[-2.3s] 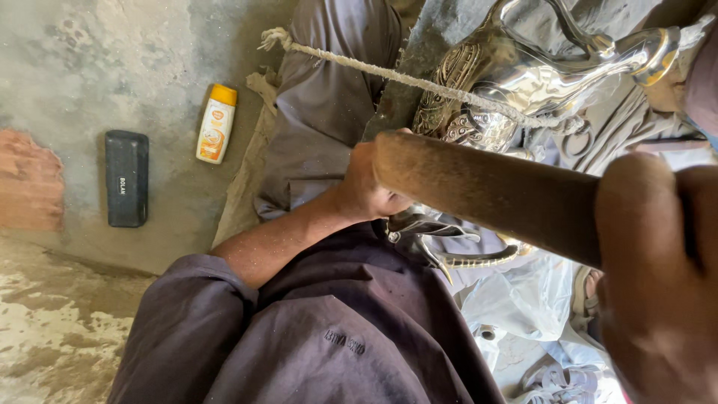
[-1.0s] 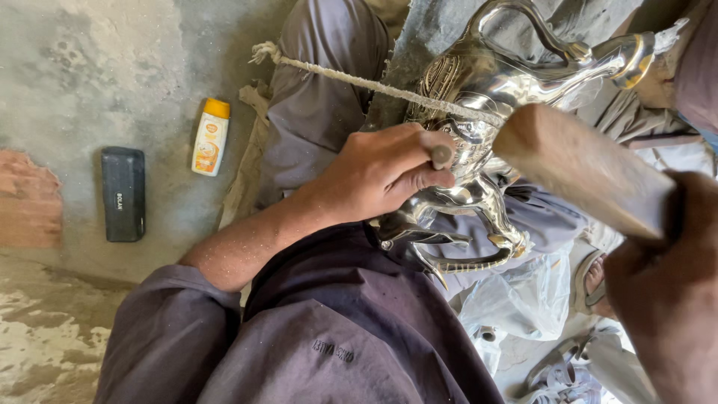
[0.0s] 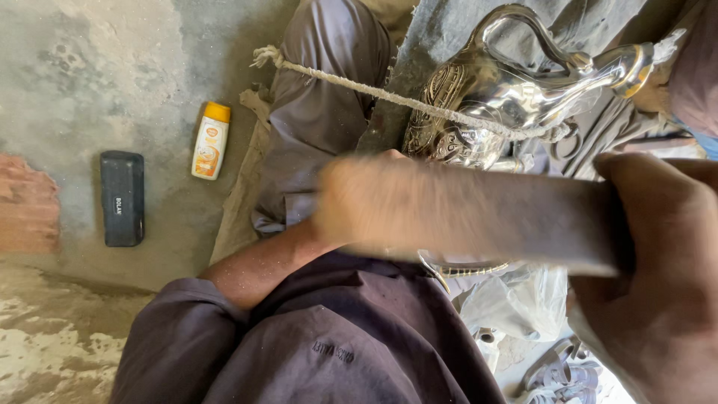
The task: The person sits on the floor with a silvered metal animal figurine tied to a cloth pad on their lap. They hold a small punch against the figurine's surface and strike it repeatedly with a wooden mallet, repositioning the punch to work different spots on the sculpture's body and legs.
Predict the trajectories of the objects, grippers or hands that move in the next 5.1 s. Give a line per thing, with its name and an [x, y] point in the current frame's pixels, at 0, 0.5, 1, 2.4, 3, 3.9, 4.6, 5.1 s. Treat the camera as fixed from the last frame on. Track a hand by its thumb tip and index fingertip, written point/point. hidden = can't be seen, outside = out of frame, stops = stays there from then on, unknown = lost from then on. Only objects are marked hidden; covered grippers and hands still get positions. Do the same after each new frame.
wooden mallet: [494, 217] [472, 254] [502, 207] [533, 261] [632, 232] [542, 235] [571, 159] [556, 161]
small metal punch: [407, 177] [394, 184] hidden [468, 226] [427, 170] [435, 110] [475, 128] [470, 133]
left hand: [419, 197]/[417, 181] [428, 204]/[423, 188] [415, 203]/[420, 182] [450, 192]/[471, 205] [423, 188]/[435, 169] [454, 141]/[458, 97] [472, 149]/[492, 107] [469, 154]/[483, 115]
right hand: [588, 210]/[598, 174] [565, 246]/[594, 166] [609, 258]/[614, 196] [554, 254]/[579, 255] [585, 269]/[606, 240] [495, 258]/[519, 251] [620, 188]/[647, 162] [603, 201]/[620, 179]

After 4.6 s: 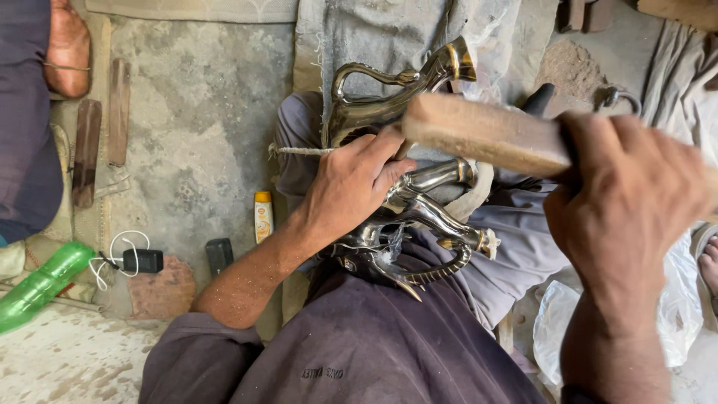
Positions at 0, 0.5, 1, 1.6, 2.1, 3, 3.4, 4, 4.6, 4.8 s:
wooden mallet: [510, 140] [511, 146] [534, 155] [514, 187] [574, 186] [547, 148] [495, 184] [602, 202] [522, 193] [512, 185]
small metal punch: [403, 149] [405, 154] hidden hidden [415, 126] [435, 147] [436, 155] [438, 167] [441, 178] hidden
left hand: [414, 165]/[406, 129] [416, 170]/[407, 136] [428, 173]/[438, 139] [423, 176]/[441, 150] [419, 159]/[416, 125] [420, 174]/[432, 138] [402, 192]/[398, 166] [419, 188]/[439, 155] [416, 181]/[444, 162] [411, 199]/[417, 163]
right hand: [587, 147]/[584, 113] [590, 167]/[586, 138] [553, 200]/[564, 167] [525, 222]/[547, 196] [537, 234]/[563, 211] [559, 186]/[572, 161] [566, 189]/[574, 165] [560, 249]/[589, 230] [548, 212]/[555, 196] [586, 212]/[580, 190]

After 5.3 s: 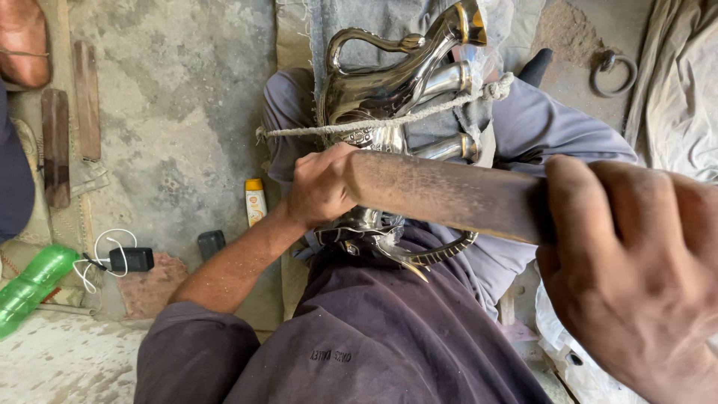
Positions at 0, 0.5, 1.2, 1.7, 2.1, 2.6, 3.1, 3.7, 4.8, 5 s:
wooden mallet: [466, 196] [478, 176] [570, 190] [596, 169] [584, 148] [587, 162] [593, 170] [551, 156] [592, 191] [574, 177]
small metal punch: hidden hidden [460, 167] [440, 132] [440, 139] [440, 146] [399, 149] [434, 155] [433, 156] [441, 161]
left hand: [382, 184]/[365, 152] [386, 179]/[384, 151] [430, 163]/[451, 160] [423, 163]/[438, 114] [418, 157]/[442, 127] [416, 166]/[439, 133] [405, 175]/[399, 141] [416, 179]/[429, 149] stops
right hand: [566, 197]/[568, 163] [564, 172]/[579, 146] [519, 231]/[538, 206] [544, 213]/[577, 192] [549, 186]/[566, 159] [530, 210]/[560, 180] [563, 203]/[590, 190] [543, 204]/[578, 171] [544, 229]/[577, 208] [548, 205]/[570, 187]

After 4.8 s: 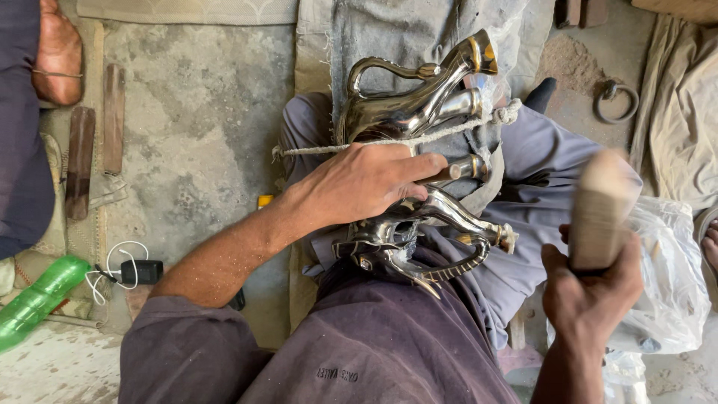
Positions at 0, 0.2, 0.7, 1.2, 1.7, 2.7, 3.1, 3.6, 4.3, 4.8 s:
wooden mallet: [599, 213] [581, 199] [474, 204] [486, 208] [565, 213] [471, 114] [496, 64] [511, 120] [501, 129] [570, 95]
small metal punch: [444, 175] [452, 180] [418, 172] [383, 163] [347, 153] [391, 137] [407, 132] [407, 143] [412, 142] [415, 142]
left hand: [427, 198]/[442, 164] [423, 195]/[443, 169] [390, 205]/[387, 179] [395, 205]/[393, 183] [375, 172]/[364, 145] [418, 151]/[405, 129] [419, 154]/[403, 139] [418, 150]/[406, 131] [417, 160]/[410, 132] [423, 163]/[415, 126]
right hand: [553, 249]/[585, 230] [557, 225]/[577, 208] [558, 205]/[570, 180] [569, 226]/[574, 187] [607, 247]/[628, 228] [558, 114]/[557, 86] [561, 122]/[567, 61] [600, 139]/[591, 90] [596, 144]/[573, 96] [592, 148]/[616, 90]

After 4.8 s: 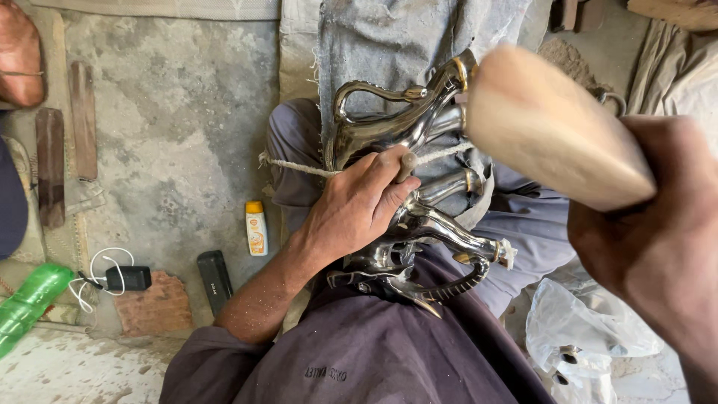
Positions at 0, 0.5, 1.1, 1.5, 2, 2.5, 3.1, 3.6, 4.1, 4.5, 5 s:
wooden mallet: [563, 132] [530, 157] [504, 177] [515, 177] [506, 166] [657, 105] [672, 103] [661, 109] [508, 168] [534, 145] [505, 170]
small metal punch: [406, 166] [410, 169] [407, 175] [404, 179] [408, 180] [411, 181] [417, 180] [415, 178] [390, 164] [369, 152] [394, 163]
left hand: [414, 187]/[407, 150] [413, 192]/[408, 158] [412, 197]/[410, 166] [414, 196]/[404, 169] [410, 200]/[402, 172] [418, 201]/[411, 174] [419, 201]/[416, 168] [419, 204]/[416, 171] [415, 201]/[412, 171] [401, 174]/[386, 154] [415, 196]/[413, 161]
right hand: [581, 188]/[608, 133] [580, 207]/[592, 150] [587, 216]/[591, 165] [596, 203]/[592, 158] [569, 180]/[577, 140] [564, 165]/[561, 144] [566, 162]/[563, 140] [576, 164]/[582, 128] [594, 153]/[590, 145] [595, 201]/[603, 140] [579, 198]/[593, 128]

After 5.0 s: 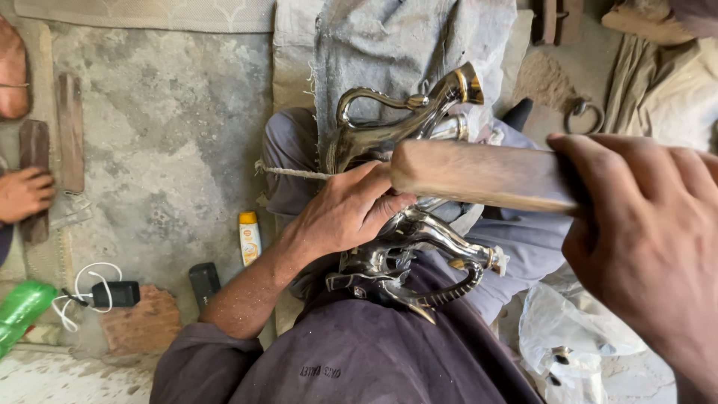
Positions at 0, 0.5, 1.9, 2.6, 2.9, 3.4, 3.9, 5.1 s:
wooden mallet: [499, 176] [524, 171] [543, 171] [508, 174] [560, 158] [499, 204] [545, 213] [495, 205]
small metal punch: [390, 171] [413, 181] [411, 180] [404, 193] [409, 189] [412, 195] [415, 200] hidden
left hand: [411, 203]/[409, 169] [414, 205]/[411, 177] [413, 205]/[417, 171] [412, 210]/[415, 177] [411, 212]/[412, 182] [411, 217]/[415, 194] [410, 218]/[423, 186] [409, 228]/[415, 200]
right hand: [570, 202]/[581, 136] [581, 207]/[587, 135] [567, 199]/[569, 144] [583, 176]/[565, 136] [562, 196]/[589, 136] [574, 234]/[559, 189] [562, 226]/[592, 201] [565, 194]/[558, 171]

